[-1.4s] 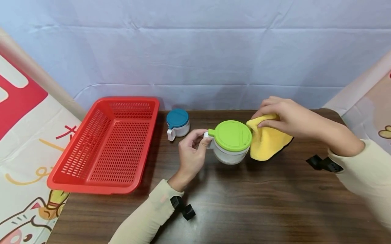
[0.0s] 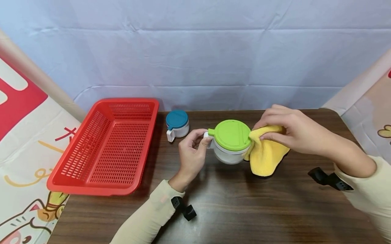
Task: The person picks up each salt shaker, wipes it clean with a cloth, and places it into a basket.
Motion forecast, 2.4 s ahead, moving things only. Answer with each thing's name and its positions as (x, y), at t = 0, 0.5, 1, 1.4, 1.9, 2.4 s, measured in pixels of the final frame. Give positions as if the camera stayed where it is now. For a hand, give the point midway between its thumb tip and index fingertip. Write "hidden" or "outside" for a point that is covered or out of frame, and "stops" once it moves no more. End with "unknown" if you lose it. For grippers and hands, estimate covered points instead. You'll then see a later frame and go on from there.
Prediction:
yellow cloth: (267, 150) (266, 148) (265, 145) (265, 140) (259, 132) (256, 126)
right hand: (260, 138) (260, 135) (260, 129) (258, 124) (249, 118) (244, 115)

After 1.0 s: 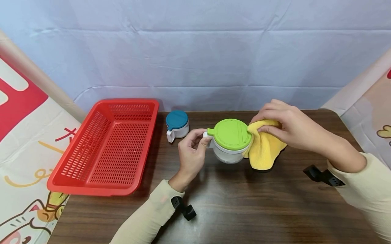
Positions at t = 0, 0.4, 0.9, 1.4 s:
yellow cloth: (265, 145) (264, 140) (259, 132) (256, 127)
right hand: (259, 130) (257, 124) (249, 118) (243, 115)

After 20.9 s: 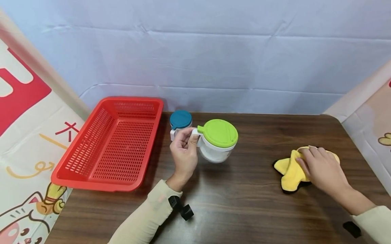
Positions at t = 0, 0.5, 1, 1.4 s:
white salt shaker with green lid: (218, 141) (219, 140) (215, 139) (208, 133)
left hand: (202, 131) (203, 129) (201, 127) (193, 118)

